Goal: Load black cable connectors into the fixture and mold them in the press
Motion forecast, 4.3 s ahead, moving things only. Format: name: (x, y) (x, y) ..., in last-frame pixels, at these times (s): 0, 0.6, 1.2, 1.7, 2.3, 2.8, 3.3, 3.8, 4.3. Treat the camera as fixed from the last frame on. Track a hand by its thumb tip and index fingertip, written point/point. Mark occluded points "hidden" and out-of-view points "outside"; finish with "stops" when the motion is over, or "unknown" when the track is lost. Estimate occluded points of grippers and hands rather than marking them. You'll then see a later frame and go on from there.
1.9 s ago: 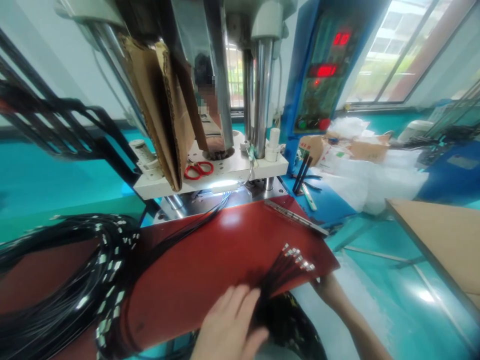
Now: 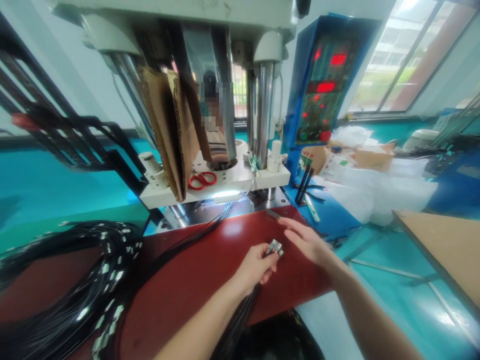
black cable bundle with metal connectors: (253, 288) (246, 287) (251, 296) (250, 293) (247, 294) (248, 297) (246, 295) (245, 295) (241, 292)
metal fixture bar: (287, 223) (282, 230) (275, 233) (273, 232) (274, 232) (270, 232) (270, 235) (266, 236) (268, 238)
left hand: (281, 253)/(275, 257) (274, 253)/(267, 257) (275, 260)/(275, 265) (274, 251)/(273, 257) (276, 258)/(272, 261) (271, 252)/(268, 258) (273, 248)/(271, 257) (273, 247)/(265, 257) (254, 240)/(260, 250)
right hand: (289, 233)/(280, 224) (289, 247)/(286, 249) (283, 245)/(275, 241) (281, 247)/(274, 241) (283, 248)/(277, 237) (279, 249)/(274, 238) stops

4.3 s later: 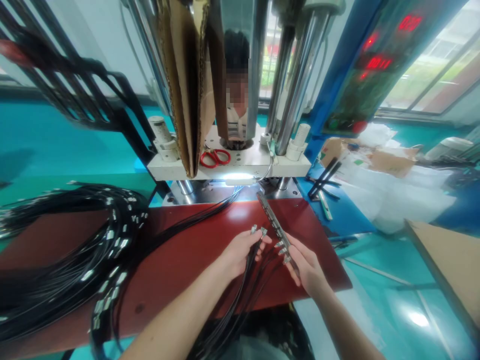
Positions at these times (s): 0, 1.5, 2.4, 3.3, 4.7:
black cable bundle with metal connectors: (247, 280) (244, 282) (240, 281) (241, 276) (240, 269)
metal fixture bar: (277, 229) (275, 230) (275, 232) (268, 231) (268, 234)
left hand: (266, 230)/(269, 240) (268, 233)/(261, 240) (245, 223)/(240, 226) (257, 226)/(249, 234) (250, 221)/(248, 232)
right hand: (289, 244)/(282, 233) (287, 247)/(278, 236) (287, 248)/(278, 236) (280, 252)/(273, 238) (278, 250)/(270, 240)

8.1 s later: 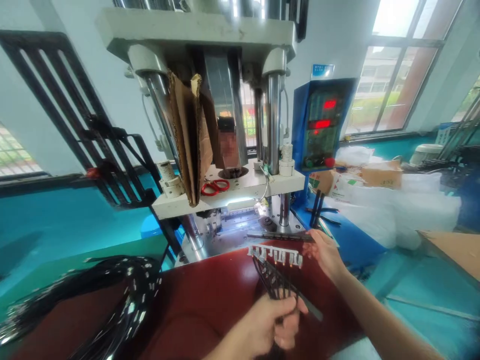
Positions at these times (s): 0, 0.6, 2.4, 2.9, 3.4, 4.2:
black cable bundle with metal connectors: (266, 287) (266, 287) hidden hidden (292, 317) (269, 286)
metal fixture bar: (294, 291) (294, 291) hidden hidden (293, 267) (250, 234)
black cable bundle with molded connectors: (279, 285) (281, 286) outside outside outside hidden
metal fixture bar: (279, 237) (309, 263) hidden hidden (296, 256) (296, 256)
left hand: (297, 301)/(305, 313) (300, 300)/(306, 308) outside unknown
right hand: (310, 231)/(308, 235) (330, 272)/(326, 266) unknown

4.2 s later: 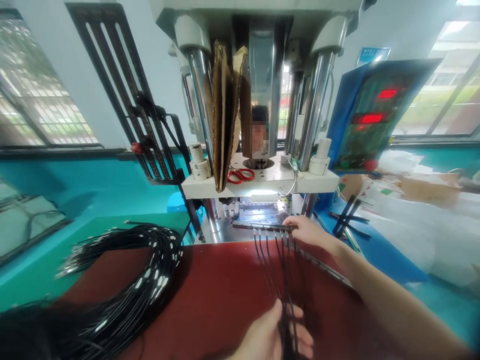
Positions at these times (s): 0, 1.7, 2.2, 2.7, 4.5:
black cable bundle with metal connectors: (282, 285) hidden (269, 239) (266, 240) (264, 239)

